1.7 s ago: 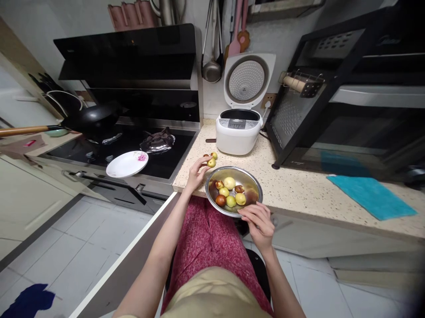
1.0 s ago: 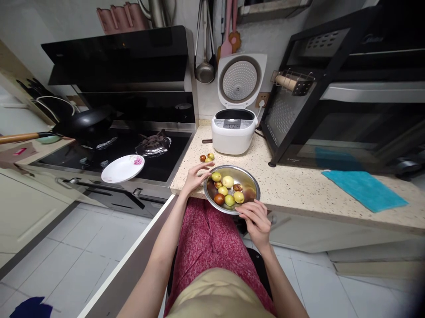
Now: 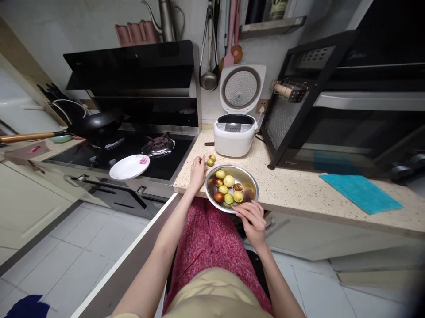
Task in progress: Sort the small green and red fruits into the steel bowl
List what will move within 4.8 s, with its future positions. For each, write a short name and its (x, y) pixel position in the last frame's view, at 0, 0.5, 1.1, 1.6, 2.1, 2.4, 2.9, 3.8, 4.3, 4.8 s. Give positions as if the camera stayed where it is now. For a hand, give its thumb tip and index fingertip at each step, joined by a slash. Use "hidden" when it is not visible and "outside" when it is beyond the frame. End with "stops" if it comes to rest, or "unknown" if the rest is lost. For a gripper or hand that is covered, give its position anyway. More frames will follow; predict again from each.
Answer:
dark red fruit: (201, 160) (202, 161) (213, 183) (216, 187) stops
small green fruit: (210, 163) (210, 163) (210, 163) (210, 163) (210, 164) (210, 164) (209, 166) (228, 187) (232, 189) (232, 189)
left hand: (206, 166)/(206, 156) (202, 165)/(206, 160) (214, 185)/(219, 179) (210, 179)/(213, 172) (213, 168)/(217, 160) (210, 168)/(214, 162) (210, 169)/(212, 163) (230, 190)/(236, 181) (210, 165)/(213, 155) (211, 165)/(215, 164)

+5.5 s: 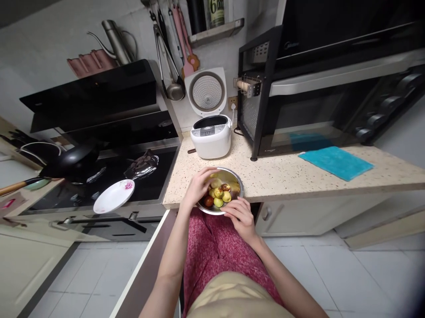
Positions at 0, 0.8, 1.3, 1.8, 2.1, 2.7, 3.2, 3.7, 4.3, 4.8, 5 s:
steel bowl: (219, 190) (219, 191) (218, 191) (212, 182) (211, 175) (203, 172) (198, 171) (201, 166) (219, 174) (226, 185) (224, 184)
large red-brown fruit: (209, 202) (209, 202) (208, 200) (207, 198) hidden hidden hidden hidden (196, 182) stops
small green fruit: (218, 193) (218, 193) (218, 193) (211, 185) hidden hidden hidden hidden hidden hidden hidden
small yellow-green fruit: (205, 170) (224, 179) (224, 179) (214, 171) hidden hidden hidden hidden hidden hidden hidden
large pale yellow-green fruit: (216, 184) (216, 184) (216, 184) (210, 179) (207, 173) hidden hidden (196, 162) stops
round green fruit: (218, 202) (218, 202) (218, 202) (214, 193) (211, 186) hidden hidden hidden hidden hidden hidden
left hand: (214, 179)/(222, 173) (213, 190)/(217, 178) (208, 194)/(210, 180) (202, 188)/(196, 174) (207, 182)/(196, 166) (200, 174)/(193, 163) (194, 170)/(193, 165) (195, 172)/(194, 167) (200, 176)/(196, 167) (202, 177)/(197, 167) (198, 176)/(196, 168)
right hand: (226, 212)/(220, 212) (227, 213)/(222, 212) (224, 214)/(220, 212) (217, 197)/(213, 197) (216, 187)/(213, 188) (200, 175)/(199, 177) (194, 165)/(196, 169) (192, 153)/(197, 158) (216, 158)/(218, 164) (239, 195)/(230, 197) (236, 201)/(229, 201)

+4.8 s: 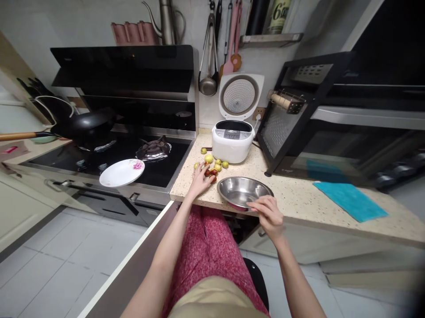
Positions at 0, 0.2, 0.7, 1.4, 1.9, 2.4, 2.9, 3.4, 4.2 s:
steel bowl: (244, 193) (241, 191) (246, 186) (248, 186) (248, 186) (248, 186) (248, 186) (232, 190) (216, 191)
large red-brown fruit: (215, 182) (215, 182) (215, 182) (212, 179) (212, 187) (239, 195) (247, 187) (226, 199) (216, 190)
left hand: (214, 177)/(211, 166) (211, 175)/(210, 166) (204, 173)/(206, 166) (202, 169)/(205, 164) (204, 169)/(207, 165) (206, 171)/(209, 168) (207, 171)/(210, 170) (206, 170)/(211, 166) (194, 205)/(203, 194)
right hand: (255, 206)/(246, 206) (249, 211)/(242, 209) (260, 206)/(255, 202) (216, 189)/(208, 173) (217, 196)/(208, 184) (239, 201)/(241, 189) (246, 208)/(236, 194) (237, 214)/(226, 205) (223, 210)/(218, 202)

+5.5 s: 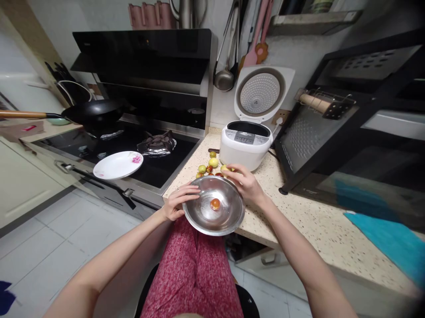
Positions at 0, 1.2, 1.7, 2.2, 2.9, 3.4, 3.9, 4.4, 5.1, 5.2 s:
large red-brown fruit: (215, 204) (204, 198) (204, 199) (204, 199) stops
yellow brown-flecked fruit: (225, 169) (214, 214) (216, 210) (215, 200) stops
right hand: (228, 178)/(221, 171) (228, 178)/(221, 175) (230, 176)/(224, 169) (230, 176)/(225, 173) (239, 174)/(229, 167) (219, 206)/(209, 206) (219, 206)/(210, 211) (225, 185)/(218, 184) (224, 180)/(215, 175) (224, 180)/(215, 175)

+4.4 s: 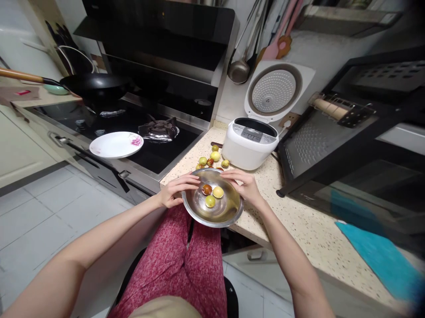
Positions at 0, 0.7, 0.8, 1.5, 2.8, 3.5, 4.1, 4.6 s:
yellow brown-flecked fruit: (218, 192) (217, 192) (217, 192) (218, 192) (221, 202) stops
right hand: (226, 180)/(219, 177) (224, 175)/(216, 168) (224, 175)/(216, 169) (230, 173)/(225, 164) (228, 178)/(218, 173) (226, 172)/(219, 166) (229, 171)/(224, 168) (233, 173)/(226, 164)

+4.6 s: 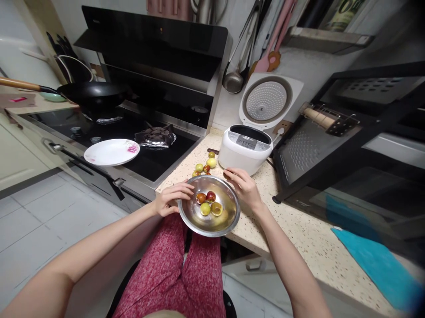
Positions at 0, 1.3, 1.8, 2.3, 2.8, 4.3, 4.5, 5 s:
dark red fruit: (211, 196) (208, 195) (206, 195) (202, 194) (202, 195) hidden hidden (207, 196)
round green fruit: (205, 208) (202, 208) (200, 207) (197, 207) (196, 207) (200, 208) stops
yellow brown-flecked fruit: (216, 208) (213, 214) (211, 212) (207, 212) (206, 212) (210, 212) stops
mottled red-yellow fruit: (226, 174) (216, 203) (214, 202) (209, 201) (209, 201) hidden hidden (215, 203)
yellow-green brown-tinged fruit: (211, 155) (211, 155) (211, 155) (209, 153) (210, 155) (200, 195) (199, 196) (193, 200)
right hand: (229, 180)/(222, 171) (219, 193)/(212, 187) (215, 165)/(209, 162) (212, 155)/(207, 154) (211, 157)/(210, 159) (211, 198)/(198, 194) (211, 197)/(198, 195) (214, 191)/(206, 187)

